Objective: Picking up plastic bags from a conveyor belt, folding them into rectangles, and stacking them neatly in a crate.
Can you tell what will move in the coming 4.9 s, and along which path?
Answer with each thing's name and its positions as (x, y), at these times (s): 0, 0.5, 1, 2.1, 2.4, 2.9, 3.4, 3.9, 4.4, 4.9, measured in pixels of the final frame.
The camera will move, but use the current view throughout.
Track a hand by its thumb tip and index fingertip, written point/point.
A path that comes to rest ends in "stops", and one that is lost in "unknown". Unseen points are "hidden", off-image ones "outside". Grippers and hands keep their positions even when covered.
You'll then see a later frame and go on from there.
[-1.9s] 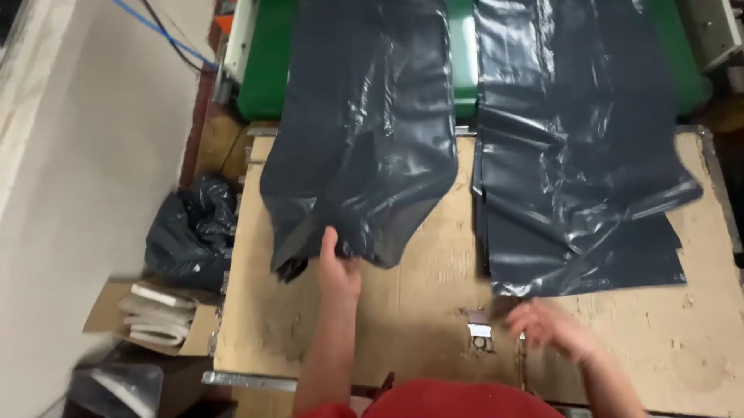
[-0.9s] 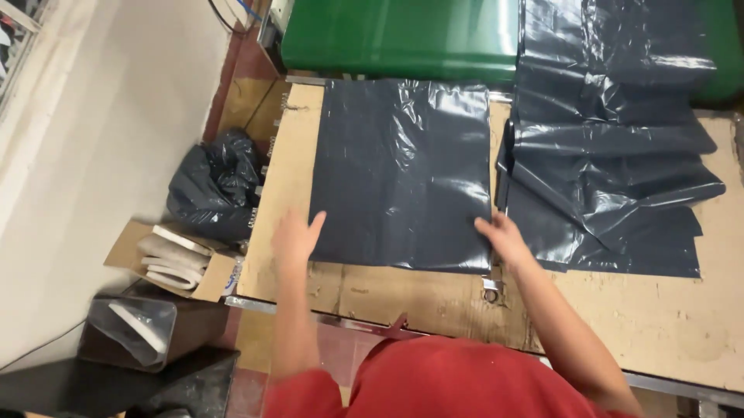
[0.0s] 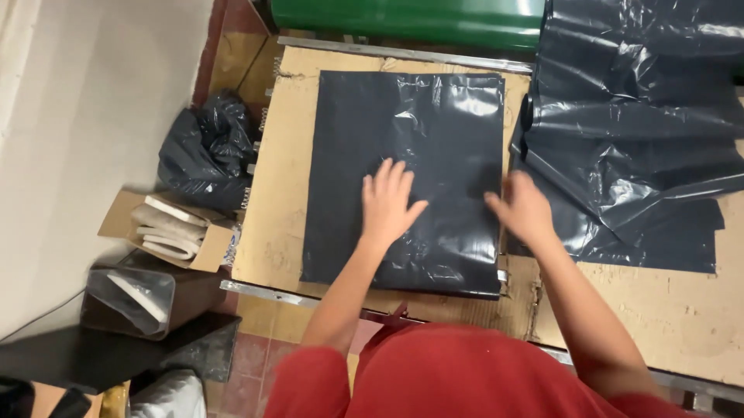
black plastic bag bundle: (407, 183) (404, 182) (403, 234) (403, 237) (388, 271) (372, 240) stops
black plastic bag bundle: (634, 134) (634, 134) (634, 134) (634, 134) (634, 134) (634, 134) (642, 134) (717, 146) (703, 336) (618, 318)
left hand: (422, 203)/(411, 173) (414, 166)/(415, 153) (293, 168)/(329, 172) (337, 291)/(331, 289) (379, 304)/(380, 302) (323, 228)/(319, 221) (503, 170)/(484, 163) (581, 168)/(559, 154) (509, 304)/(496, 303) (488, 302)/(480, 300)
right hand: (489, 198)/(506, 187) (467, 99)/(477, 90) (478, 261)/(480, 259) (365, 316)/(368, 263) (382, 344)/(373, 337) (487, 277)/(480, 265) (723, 181)/outside outside (741, 362)/(736, 343) (676, 347)/(692, 332)

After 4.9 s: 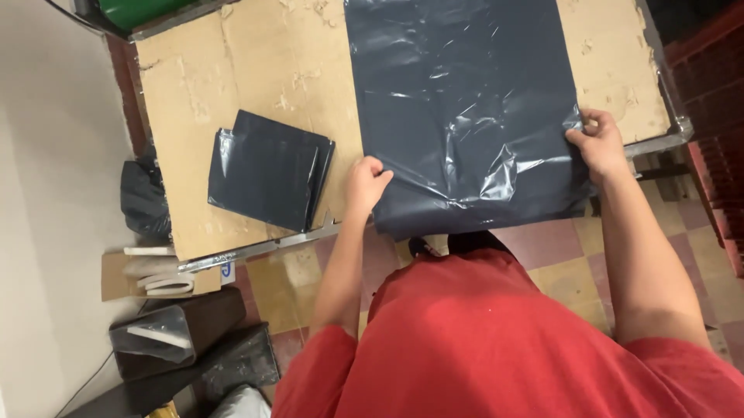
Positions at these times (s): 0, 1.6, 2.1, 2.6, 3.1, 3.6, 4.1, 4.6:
black plastic bag bundle: (465, 116) (477, 79) (481, 78) (461, 73) (463, 60) (479, 82) (470, 114) (472, 115)
left hand: (388, 173)/(380, 175) (369, 173)/(400, 176) (357, 64)/(365, 67) (363, 32)/(353, 41) (459, 42)/(443, 11) (371, 40)/(410, 33) (371, 141)/(352, 123) (385, 180)/(395, 159)
right hand: (568, 131)/(578, 111) (624, 99)/(614, 80) (658, 33)/(646, 24) outside outside outside (573, 100)/(554, 93) (580, 130)/(573, 106)

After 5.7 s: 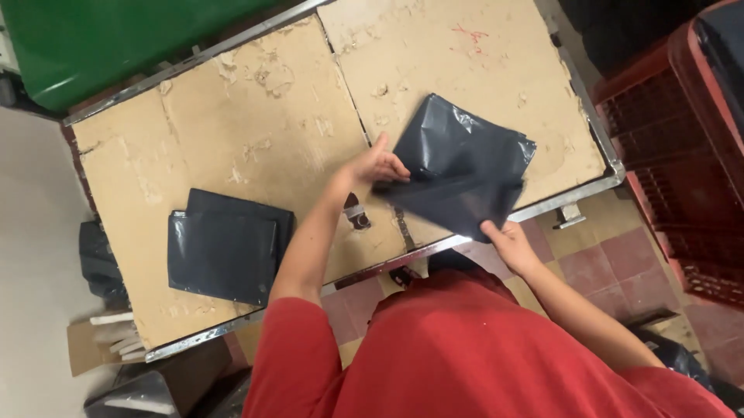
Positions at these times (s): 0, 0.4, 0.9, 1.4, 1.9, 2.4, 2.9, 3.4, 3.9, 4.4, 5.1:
black plastic bag bundle: (463, 168) (467, 160) (476, 171) (396, 192) (248, 233) (197, 252) (189, 244) (208, 237) (240, 241) (712, 206) outside
left hand: (386, 133)/(407, 168) (404, 154)/(391, 162) (427, 174)/(421, 167) (166, 253)/(153, 255) (179, 227)/(175, 231) (171, 250)/(168, 252) (206, 239)/(163, 230) (206, 217)/(177, 212) (251, 214)/(230, 197) (614, 194)/(612, 157) outside
right hand: (485, 221)/(479, 229) (499, 192)/(496, 206) (499, 167)/(508, 144) (436, 177)/(437, 170) (289, 222)/(297, 199) (241, 246)/(249, 232) (234, 310)/(207, 274) (241, 315)/(216, 268) (271, 224)/(270, 185) (734, 228)/(735, 232) outside

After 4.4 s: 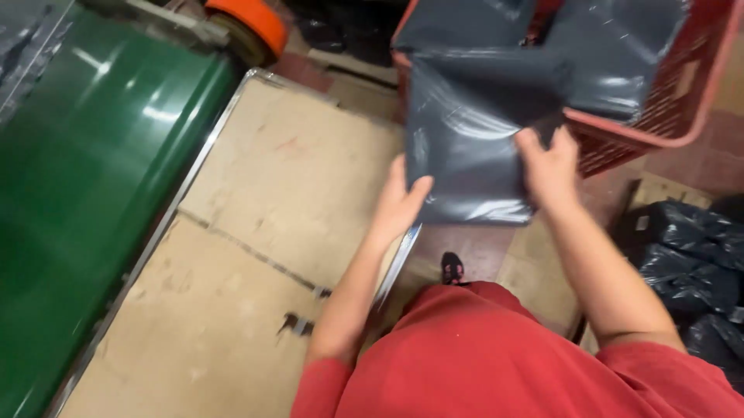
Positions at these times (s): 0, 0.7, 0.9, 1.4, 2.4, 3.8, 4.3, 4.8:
black plastic bag bundle: (479, 137) (614, 29) (603, 47) (620, 41) hidden hidden hidden hidden
black plastic bag bundle: hidden hidden hidden hidden (13, 300) (192, 407) (196, 398) (192, 401)
black plastic bag bundle: hidden hidden hidden hidden (89, 154) (248, 242) stops
left hand: (426, 174)/(410, 152) (595, 99)/(580, 81) (594, 112)/(570, 108) (503, 140)/(498, 141) (92, 360)/(127, 343) outside outside outside
right hand: (522, 131)/(527, 131) (626, 10)/outside (587, 36)/(594, 2) (539, 23)/(541, 10) (198, 160)/(205, 169) (255, 363)/(263, 336) (274, 361)/(274, 345) (237, 337)/(249, 311)

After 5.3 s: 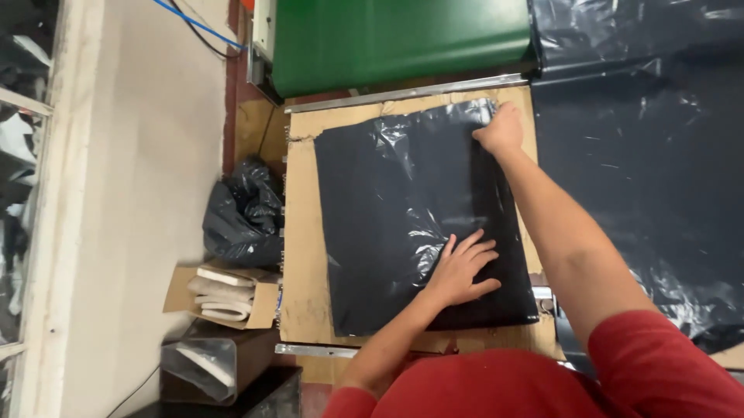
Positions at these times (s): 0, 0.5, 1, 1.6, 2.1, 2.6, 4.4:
black plastic bag bundle: (421, 218) (422, 230) (424, 269) (422, 273) (417, 276) (426, 265) (406, 261)
black plastic bag bundle: (645, 163) (645, 163) (645, 163) (645, 163) (645, 163) (645, 163) outside
left hand: (501, 284)/(495, 255) (377, 189)/(425, 192) (323, 231)/(331, 228) (393, 305)/(369, 264) (408, 347)/(400, 344) (374, 258)/(368, 260) (661, 367)/(620, 349)
right hand: (473, 134)/(501, 112) (450, 166)/(452, 153) (515, 314)/(503, 297) (458, 249)/(474, 210) (410, 357)/(397, 336) (491, 296)/(486, 294) outside

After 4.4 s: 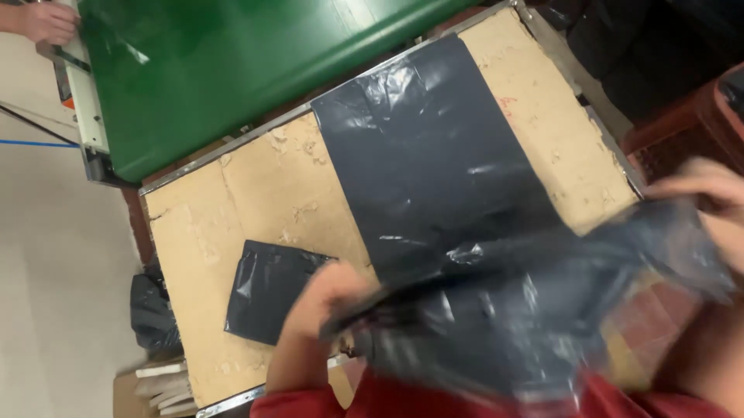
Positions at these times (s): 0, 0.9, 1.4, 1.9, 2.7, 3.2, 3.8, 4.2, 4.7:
black plastic bag bundle: (465, 232) (423, 162) (414, 158) (435, 202) (439, 203) (442, 203) (447, 203) (476, 216) (499, 202)
left hand: (365, 314)/(362, 309) (334, 150)/(327, 155) (423, 154)/(407, 132) (366, 178)/(371, 183) (347, 233)/(348, 219) (371, 284)/(379, 280) (399, 278)/(397, 280) (450, 233)/(450, 237) (443, 183)/(426, 184)
right hand: (651, 190)/(640, 170) (470, 85)/(481, 72) (452, 79)/(460, 62) (502, 153)/(506, 142) (523, 153)/(505, 137) (539, 206)/(525, 203) (458, 260)/(445, 242) (468, 280)/(466, 275) (529, 224)/(512, 232)

